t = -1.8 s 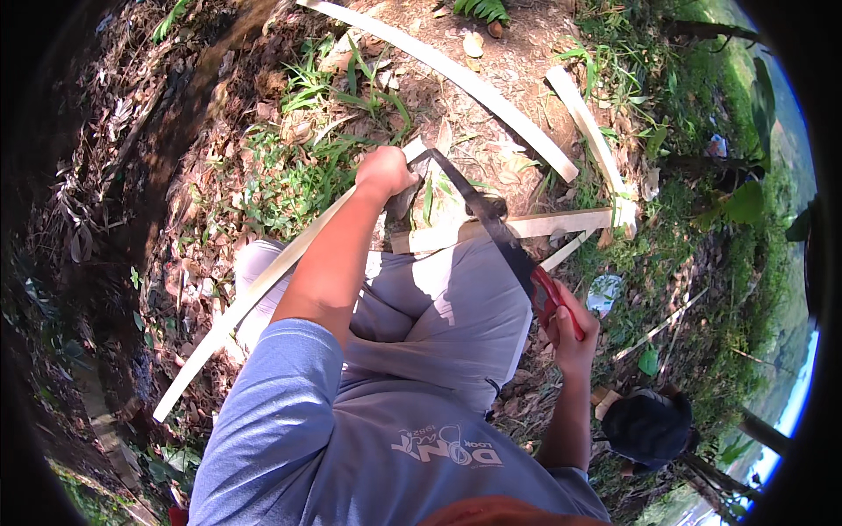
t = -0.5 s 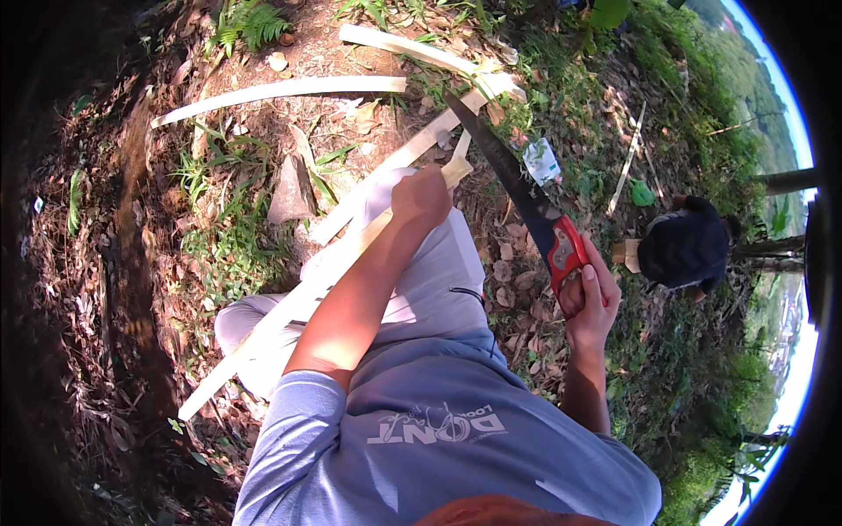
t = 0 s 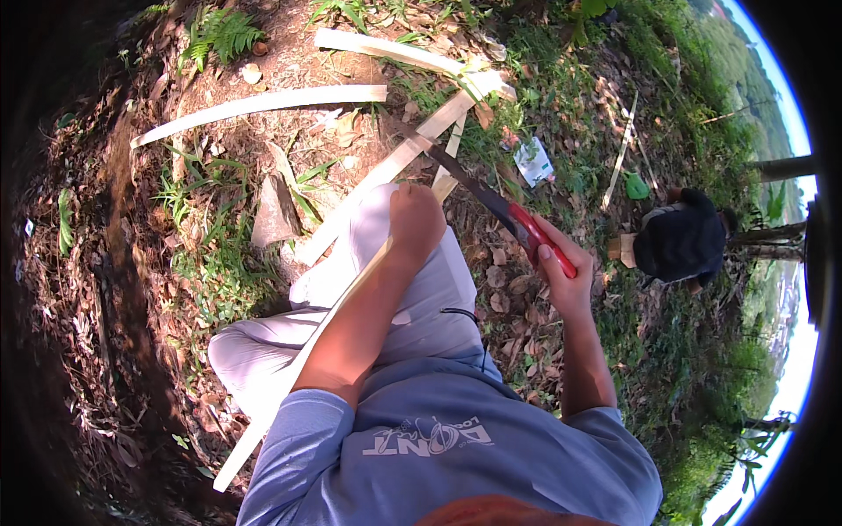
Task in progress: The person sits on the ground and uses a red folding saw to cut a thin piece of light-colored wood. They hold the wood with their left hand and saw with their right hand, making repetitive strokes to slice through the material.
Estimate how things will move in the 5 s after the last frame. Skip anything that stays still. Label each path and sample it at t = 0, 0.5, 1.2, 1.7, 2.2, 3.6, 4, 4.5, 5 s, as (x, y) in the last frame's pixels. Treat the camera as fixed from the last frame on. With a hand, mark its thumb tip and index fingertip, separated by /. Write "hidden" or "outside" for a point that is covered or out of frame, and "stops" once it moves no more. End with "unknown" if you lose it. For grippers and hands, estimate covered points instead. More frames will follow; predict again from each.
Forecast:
red-handled hand saw: (497, 205) (429, 143) (429, 149) (511, 219) (512, 170) (592, 300) (515, 159) (426, 144) (458, 173)
right hand: (540, 243)/(537, 217) (480, 178)/(476, 160) (480, 182)/(474, 165) (570, 261)/(564, 241) (572, 232)/(565, 208) (643, 331)/(641, 312) (573, 221)/(568, 195) (475, 180)/(471, 164) (514, 199)/(507, 184)

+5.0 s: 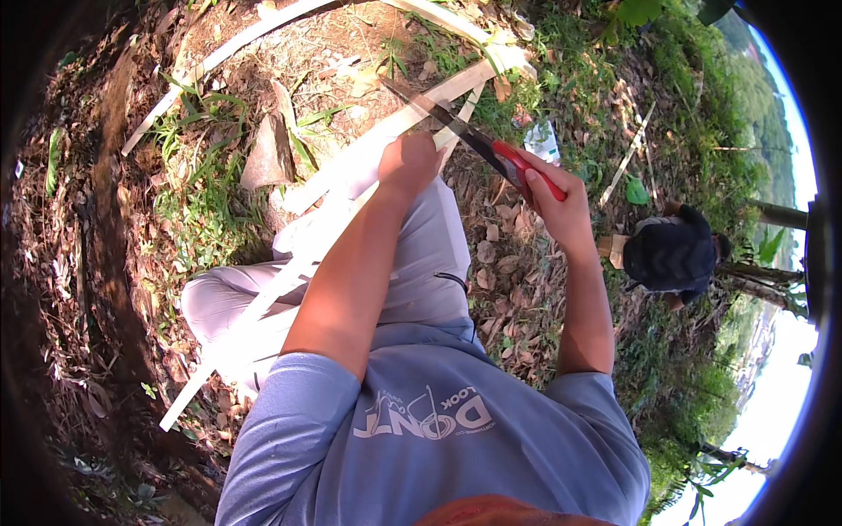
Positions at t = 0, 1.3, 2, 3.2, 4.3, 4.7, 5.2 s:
red-handled hand saw: (474, 138) (450, 121) (469, 144) (537, 204) (400, 234) (319, 119) (196, 243)
long light-colored wood strip: (287, 279) (307, 274) (297, 260) (201, 376) (271, 390) (279, 418) (244, 415)
left hand: (447, 150)/(426, 155) (437, 164)/(431, 158) (460, 170)/(437, 164) (309, 98)/(287, 108) (250, 257)/(243, 263) (254, 250)/(254, 258) (266, 283)/(275, 296)
right hand: (529, 175)/(523, 158) (505, 160)/(502, 141) (514, 187)/(512, 167) (633, 326)/(625, 263) (618, 286)/(559, 225) (471, 205)/(450, 122) (250, 263)/(245, 221)

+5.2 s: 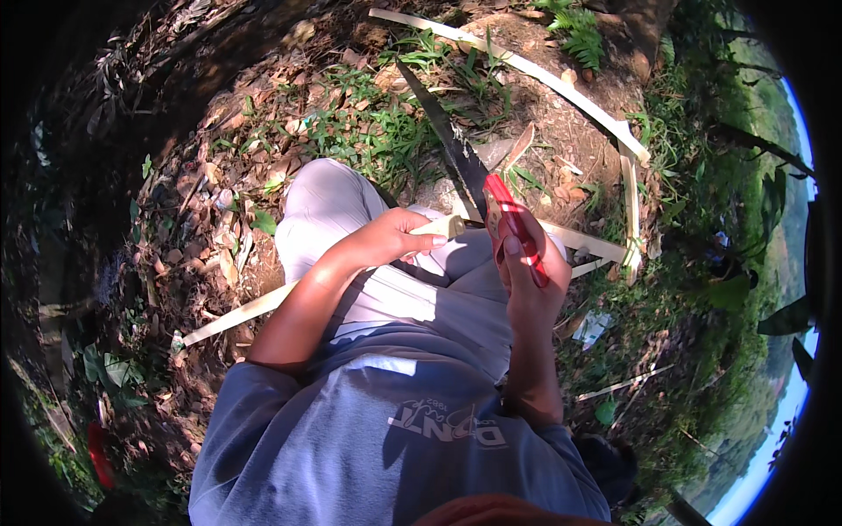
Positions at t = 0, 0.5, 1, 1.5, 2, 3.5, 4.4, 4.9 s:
red-handled hand saw: (472, 171) (456, 171) (437, 173) (448, 217) (548, 266) (441, 206) (567, 292) (397, 173)
long light-colored wood strip: (282, 297) (296, 306) (307, 303) (274, 321) (384, 161) (291, 302) (294, 254) (281, 272)
left hand: (441, 241)/(429, 254) (440, 227)/(422, 225) (433, 222)/(417, 221) (413, 196)/(397, 200) (388, 174)/(378, 180) (429, 226)/(413, 229) (323, 146)/(315, 158) (372, 189)/(356, 180)
right hand: (509, 237)/(517, 208) (492, 240)/(494, 214) (480, 250)/(484, 222) (479, 277)/(481, 245) (584, 361)/(586, 319) (475, 261)/(471, 232) (604, 377)/(604, 346) (433, 230)/(436, 194)

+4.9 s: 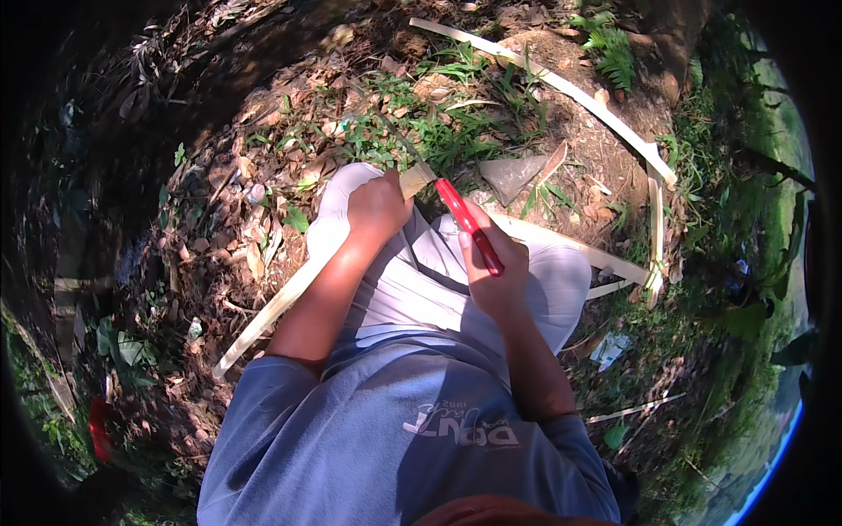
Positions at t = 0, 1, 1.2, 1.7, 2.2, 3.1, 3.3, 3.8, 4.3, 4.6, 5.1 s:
red-handled hand saw: (435, 180) (434, 199) (459, 233) (469, 204) (440, 195) (441, 190) (482, 246) (469, 227) (443, 194) (488, 265) (454, 197)
long light-colored wood strip: (311, 270) (297, 278) (294, 288) (292, 283) (283, 288) (284, 282) (286, 281) (282, 279) (284, 272) (282, 274) (279, 281)
right hand: (467, 238)/(472, 203) (455, 250)/(458, 218) (478, 285)/(485, 251) (502, 259)/(505, 232) (461, 244)/(466, 218) (465, 244)/(470, 215) (508, 301)/(514, 266) (492, 279)/(496, 247) (465, 243)/(471, 216) (512, 322)/(518, 290) (480, 241)/(484, 213)

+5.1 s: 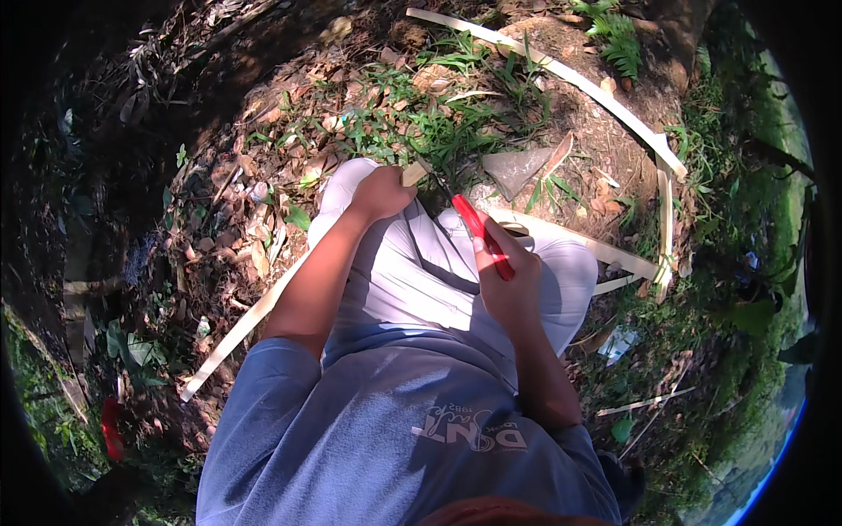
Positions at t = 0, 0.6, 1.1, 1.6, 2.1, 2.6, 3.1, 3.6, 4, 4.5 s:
red-handled hand saw: (453, 197) (455, 211) (449, 212) (436, 180) (458, 217) (451, 210) (495, 271) (459, 173) (416, 147) (413, 150)
long light-colored wood strip: (282, 283) (284, 263) (273, 263) (264, 248) (290, 229) (318, 209) (245, 282) (279, 250) (271, 257) (269, 251)
left hand: (409, 189)/(396, 184) (405, 187)/(397, 187) (405, 195)/(403, 195) (403, 199)/(399, 198) (388, 177)/(376, 171) (393, 161)/(369, 162) (404, 174)/(385, 181) (406, 180)/(396, 172) (401, 183)/(394, 179) (404, 182)/(399, 178)
right hand: (479, 243)/(484, 214) (477, 262)/(483, 232) (472, 268)/(480, 239) (462, 196)/(463, 186) (454, 264)/(465, 232) (435, 249)/(447, 215) (502, 332)/(518, 301) (490, 242)/(495, 216) (439, 184)/(444, 162) (440, 181)/(441, 164)

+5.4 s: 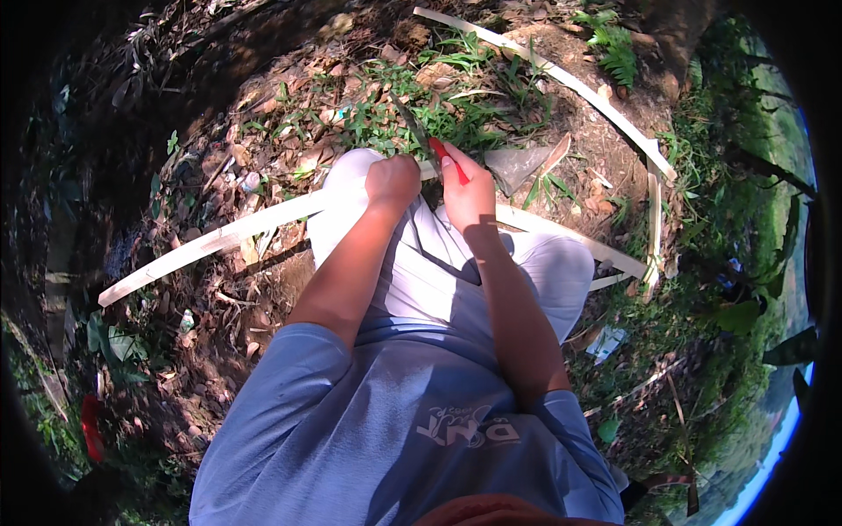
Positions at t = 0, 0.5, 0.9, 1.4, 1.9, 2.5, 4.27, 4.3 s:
red-handled hand saw: (429, 142) (490, 229) (424, 139) (492, 206) (430, 146) (465, 189) (507, 192) (500, 186)
long light-colored wood strip: (258, 222) (266, 225) (262, 223) (271, 223) (255, 225) (246, 230) (286, 270) (287, 269)
left hand: (409, 172)/(403, 173) (405, 169)/(400, 170) (403, 172)/(397, 173) (403, 168)/(398, 168) (402, 173)/(397, 172) (416, 181)/(408, 173) (454, 228)/(437, 224) (454, 228)/(437, 223)
right hand: (445, 159)/(446, 146) (531, 273)/(522, 257) (440, 148)/(438, 138) (539, 238)/(529, 224) (454, 144)/(451, 141) (507, 222)/(504, 203) (539, 239)/(536, 219) (532, 230)/(528, 210)

